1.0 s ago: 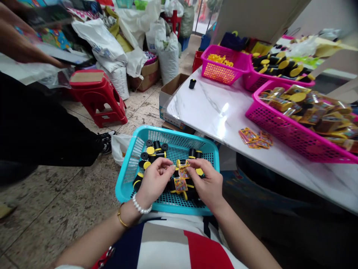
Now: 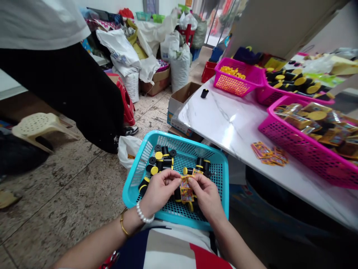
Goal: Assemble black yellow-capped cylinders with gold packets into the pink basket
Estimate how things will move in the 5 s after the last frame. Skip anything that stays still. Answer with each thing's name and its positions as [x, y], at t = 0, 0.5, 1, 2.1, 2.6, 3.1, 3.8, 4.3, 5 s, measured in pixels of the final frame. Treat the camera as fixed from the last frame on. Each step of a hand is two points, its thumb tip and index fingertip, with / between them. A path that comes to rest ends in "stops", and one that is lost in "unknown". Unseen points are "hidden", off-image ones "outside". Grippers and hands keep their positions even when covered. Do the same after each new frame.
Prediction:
gold printed packet: [186, 180] [186, 179] [177, 178] [161, 164] [170, 171] [179, 177] [182, 177] [190, 179] [192, 179]
black yellow-capped cylinder: hidden hidden hidden [184, 160] [192, 168] [201, 179] [204, 184] stops
left hand: [183, 178]/[182, 180] [180, 178]/[183, 178] [172, 176]/[173, 178] [158, 162]/[160, 161] [168, 168]/[167, 168] [176, 175]/[174, 176] [181, 174]/[180, 173] [189, 174]/[188, 174] [190, 173]/[191, 175]
right hand: [188, 178]/[189, 185] [189, 178]/[189, 187] [176, 181]/[177, 184] [184, 159]/[189, 158] [196, 154]/[187, 161] [203, 161]/[193, 175] [204, 188]/[200, 174] [203, 185]/[201, 172] [206, 187]/[202, 172]

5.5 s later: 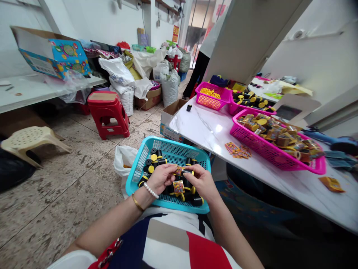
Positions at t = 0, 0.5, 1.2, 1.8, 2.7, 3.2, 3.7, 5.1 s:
gold printed packet: [179, 171] [181, 170] [182, 176] [182, 178] [181, 179] [182, 180] [267, 129] hidden
black yellow-capped cylinder: [187, 173] [189, 172] [185, 176] [184, 179] [183, 180] [184, 181] [267, 130] hidden
left hand: [179, 167]/[178, 169] [177, 166]/[175, 167] [185, 174]/[185, 172] [182, 170]/[180, 177] [184, 169]/[180, 176] [186, 169]/[182, 179] [181, 169]/[181, 176] [172, 176]/[170, 177]
right hand: [185, 172]/[182, 168] [185, 174]/[186, 169] [187, 181]/[186, 171] [186, 182]/[185, 172] [186, 180]/[186, 177] [183, 185]/[182, 177] [266, 134]/[269, 130] [180, 184]/[181, 184]

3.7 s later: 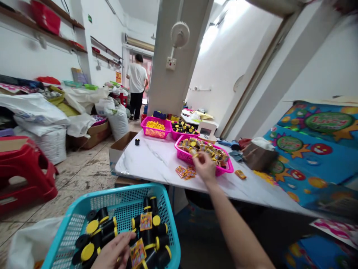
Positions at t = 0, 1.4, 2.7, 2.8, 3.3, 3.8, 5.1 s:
gold printed packet: [138, 253] [138, 253] [126, 241] [130, 235] [130, 240] [128, 242] [108, 223]
left hand: [131, 230]/[135, 237] [121, 248]/[119, 249] [120, 235]/[119, 246] [123, 236]/[122, 246] [118, 239]/[122, 241] [117, 240]/[120, 242] [93, 226]/[99, 231]
right hand: [195, 157]/[195, 153] [138, 249]/[139, 248] [136, 230]/[139, 217] [131, 234]/[131, 237] [132, 231]/[134, 248] [131, 235]/[133, 252] [116, 223]/[113, 220]

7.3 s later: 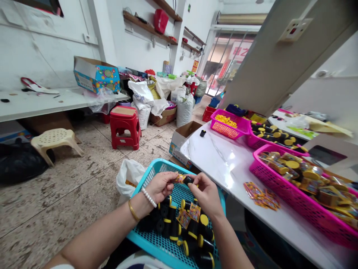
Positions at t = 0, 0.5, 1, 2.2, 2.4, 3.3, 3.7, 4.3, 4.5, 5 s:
gold printed packet: [180, 178] [187, 181] [193, 187] [182, 193] [184, 193] [187, 198] [196, 195] hidden hidden hidden
black yellow-capped cylinder: [189, 180] [196, 189] [200, 193] [186, 194] [188, 194] [189, 199] [198, 196] hidden hidden hidden
gold printed packet: [184, 218] [184, 218] [184, 218] [184, 218] [184, 218] [184, 218] [184, 218] [184, 218] [184, 218] [179, 211]
left hand: [180, 174]/[178, 179] [188, 177]/[184, 180] [192, 182]/[189, 184] [189, 196]/[190, 192] [188, 197]/[189, 191] [187, 191]/[186, 197] [188, 196]/[189, 201] [185, 204]/[188, 202] [182, 207]/[181, 202] [170, 214]/[169, 210]
right hand: [188, 183]/[195, 185] [195, 194]/[194, 174] [199, 199]/[195, 182] [189, 199]/[190, 190] [191, 201]/[192, 191] [191, 201]/[192, 199] [203, 200]/[200, 190] [337, 182]/[342, 177] [261, 198]/[258, 192] [183, 215]/[182, 204]

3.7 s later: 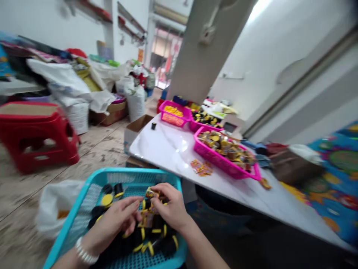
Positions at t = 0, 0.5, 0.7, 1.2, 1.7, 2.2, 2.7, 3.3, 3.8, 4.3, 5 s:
gold printed packet: [148, 218] [148, 218] [148, 218] [141, 215] [142, 212] [139, 215] [138, 212] [130, 211] [119, 208] [122, 206] [136, 208]
black yellow-capped cylinder: hidden [124, 187] [124, 187] [124, 187] [124, 187] [124, 187] [124, 187] [124, 187] [128, 188] [132, 202] [148, 214]
left hand: [142, 200]/[147, 202] [140, 211]/[145, 205] [138, 214]/[139, 208] [127, 228]/[127, 223] [136, 217]/[135, 219] [128, 214]/[131, 220] [128, 212]/[129, 216] [122, 215]/[126, 216] [107, 210]/[111, 211] [112, 207]/[113, 208] [127, 209]/[130, 208]
right hand: [159, 196]/[155, 188] [237, 145]/[239, 141] [202, 173]/[200, 169] [145, 219]/[142, 207] [137, 221]/[142, 221] [141, 209]/[140, 221] [140, 211]/[139, 221] [130, 215]/[131, 226] [125, 197]/[123, 187] [133, 206]/[130, 196] [145, 226]/[147, 209]

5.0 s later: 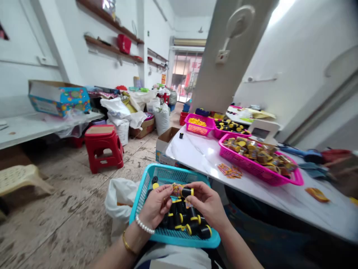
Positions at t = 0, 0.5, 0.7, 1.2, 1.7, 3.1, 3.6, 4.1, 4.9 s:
gold printed packet: [177, 191] [196, 192] [196, 195] [207, 199] [206, 196] [268, 139] hidden hidden hidden
black yellow-capped cylinder: [187, 192] [210, 198] [205, 199] [210, 201] [209, 198] [268, 140] hidden hidden hidden
left hand: [174, 186]/[174, 188] [192, 188]/[187, 182] [199, 195]/[198, 193] [213, 198]/[210, 195] [211, 199]/[207, 196] unknown
right hand: [187, 196]/[187, 189] [210, 205]/[210, 193] [208, 207]/[206, 194] [214, 207]/[213, 195] [212, 205]/[212, 197] [267, 140]/[269, 139] [253, 147]/[253, 141] [251, 159]/[248, 154] [189, 200]/[187, 195]

